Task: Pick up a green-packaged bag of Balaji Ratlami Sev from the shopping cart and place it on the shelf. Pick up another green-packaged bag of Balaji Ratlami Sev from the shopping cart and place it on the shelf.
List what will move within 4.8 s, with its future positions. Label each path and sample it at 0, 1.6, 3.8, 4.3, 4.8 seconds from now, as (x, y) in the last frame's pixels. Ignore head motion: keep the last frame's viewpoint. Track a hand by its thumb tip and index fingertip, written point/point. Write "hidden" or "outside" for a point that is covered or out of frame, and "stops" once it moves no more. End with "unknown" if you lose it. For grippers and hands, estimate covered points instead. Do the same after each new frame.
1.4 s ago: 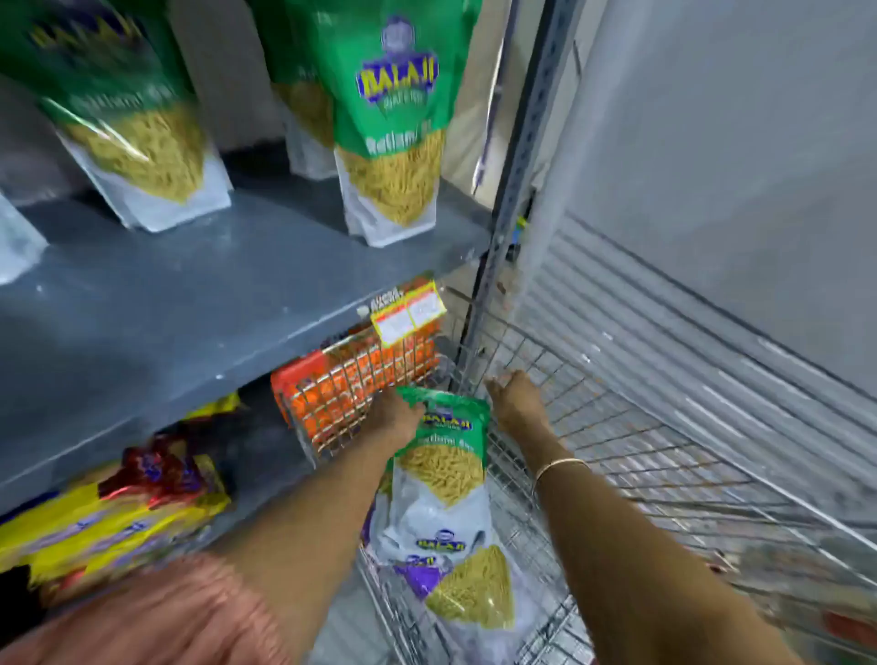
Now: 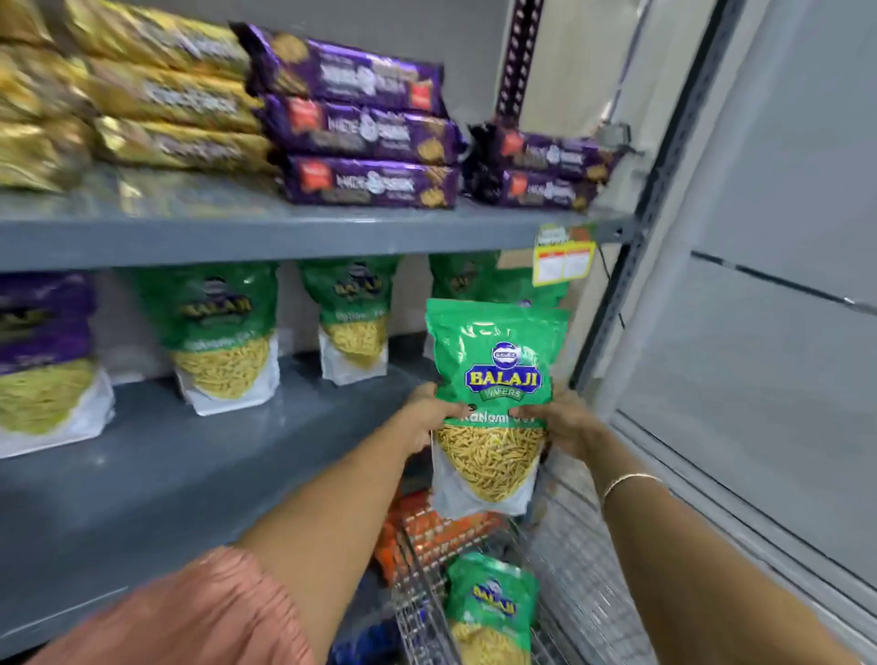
green Balaji Ratlami Sev bag: (492, 407) hidden (357, 364) stops
green Balaji Ratlami Sev bag: (489, 617) (488, 640) (182, 403) stops
left hand: (471, 419)/(462, 397) (486, 633)/(470, 640) (397, 488)/(379, 468) unknown
right hand: (510, 423)/(511, 395) (503, 626)/(508, 636) (442, 494)/(441, 490) outside outside

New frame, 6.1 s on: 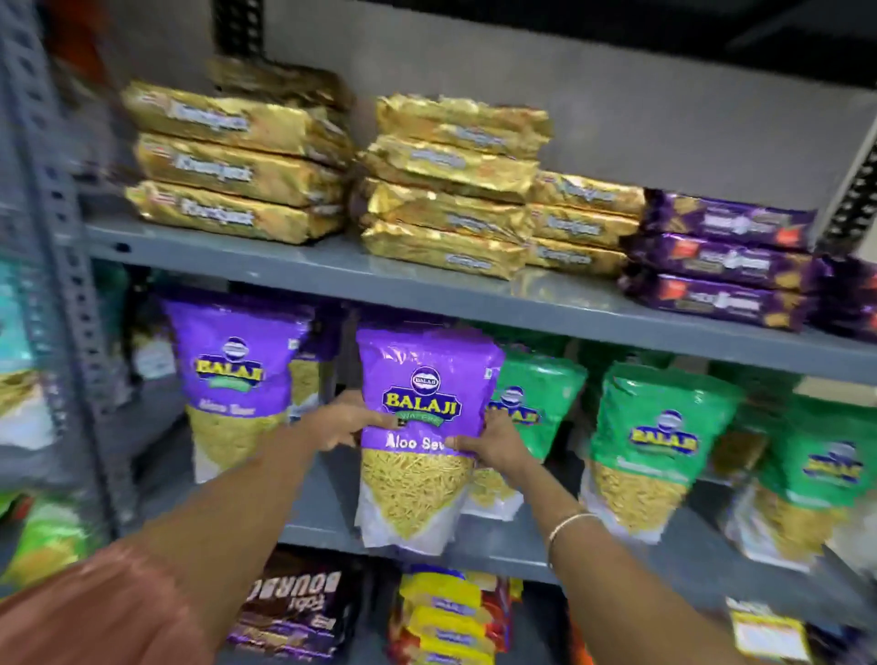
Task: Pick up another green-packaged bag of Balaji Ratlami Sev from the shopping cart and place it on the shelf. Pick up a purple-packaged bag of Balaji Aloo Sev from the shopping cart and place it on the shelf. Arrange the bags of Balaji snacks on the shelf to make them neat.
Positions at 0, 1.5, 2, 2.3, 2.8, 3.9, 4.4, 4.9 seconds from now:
green Balaji Ratlami Sev bag: (654, 452) (654, 452) (654, 452) (653, 449) (651, 452) (678, 461) (686, 460) (686, 460)
green Balaji Ratlami Sev bag: (517, 432) (497, 424) (505, 429) (502, 428) (502, 428) (502, 428) (503, 429) (531, 433)
purple Balaji Aloo Sev bag: (419, 436) (368, 414) stops
left hand: (398, 425)/(399, 412) (479, 494)/(452, 455) (487, 497)/(444, 462) (597, 527)/(568, 479) (629, 502)/(601, 479) (621, 528)/(591, 484) (477, 493)/(453, 466) (482, 498)/(452, 459)
right hand: (441, 449)/(446, 431) (499, 357)/(507, 345) (538, 351)/(543, 339) (636, 375)/(636, 368) (693, 375)/(689, 368) (657, 515)/(682, 537) (510, 498)/(524, 475) (517, 507)/(544, 530)

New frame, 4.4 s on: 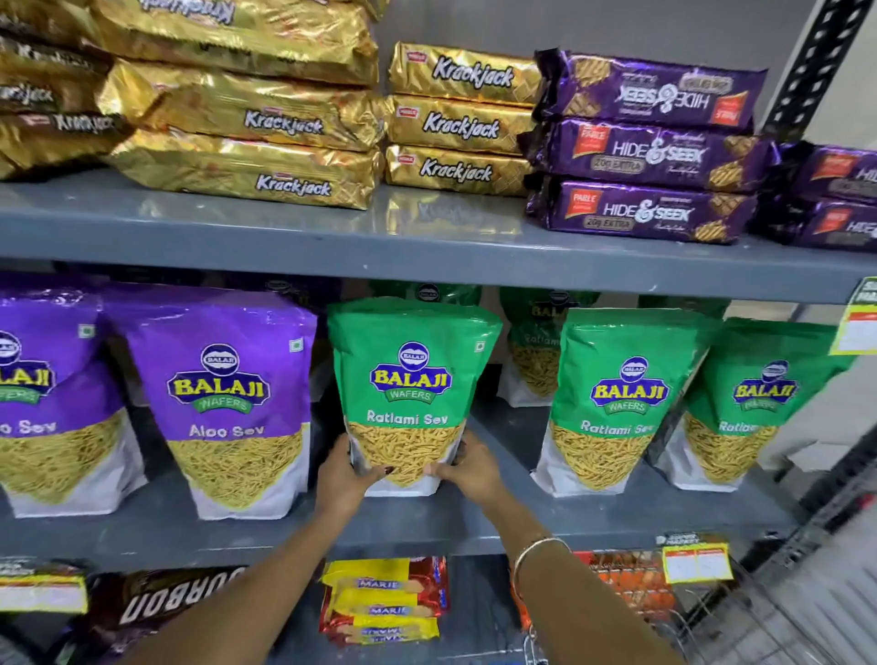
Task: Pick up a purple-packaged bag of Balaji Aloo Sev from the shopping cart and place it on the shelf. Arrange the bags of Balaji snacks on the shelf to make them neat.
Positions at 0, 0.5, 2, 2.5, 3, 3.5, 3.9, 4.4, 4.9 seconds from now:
green Balaji Ratlami Sev bag: (408, 398) (435, 401) (439, 399) (447, 405) stops
purple Balaji Aloo Sev bag: (226, 404) (226, 404) (226, 404) (226, 404) (226, 404) (270, 396) (280, 398) (248, 404) (248, 404)
left hand: (388, 471)/(362, 442) (388, 481)/(353, 439) (415, 489)/(387, 462) (422, 493)/(395, 468) (367, 497)/(332, 462) (238, 489)/(214, 467) (231, 494)/(209, 464) (447, 523)/(435, 505) (575, 490)/(551, 482)
right hand: (424, 473)/(444, 442) (431, 483)/(461, 505) (449, 485)/(467, 459) (458, 491)/(472, 465) (423, 502)/(450, 519) (270, 491)/(308, 450) (262, 490)/(296, 450) (497, 494)/(511, 502) (608, 484)/(621, 456)

